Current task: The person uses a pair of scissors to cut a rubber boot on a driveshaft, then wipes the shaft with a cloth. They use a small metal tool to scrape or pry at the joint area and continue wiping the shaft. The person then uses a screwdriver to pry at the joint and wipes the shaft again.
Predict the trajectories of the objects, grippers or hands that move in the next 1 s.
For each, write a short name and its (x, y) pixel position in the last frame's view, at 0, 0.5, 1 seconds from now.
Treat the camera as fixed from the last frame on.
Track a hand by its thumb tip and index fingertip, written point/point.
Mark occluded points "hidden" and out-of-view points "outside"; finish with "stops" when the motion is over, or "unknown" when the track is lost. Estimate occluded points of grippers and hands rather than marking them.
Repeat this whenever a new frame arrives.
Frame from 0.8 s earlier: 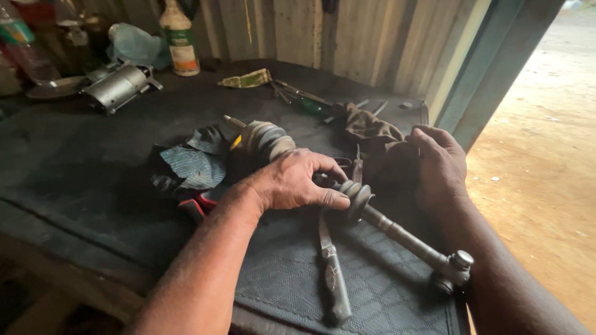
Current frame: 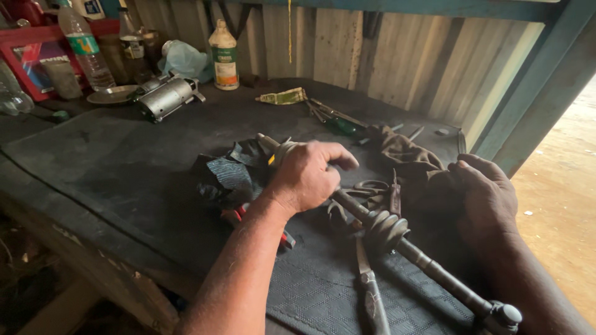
left hand: (335, 168)/(352, 162) (369, 186)/(354, 185) (367, 177)/(343, 187)
right hand: (463, 164)/(461, 154) (471, 157)/(462, 153) (502, 208)/(490, 180)

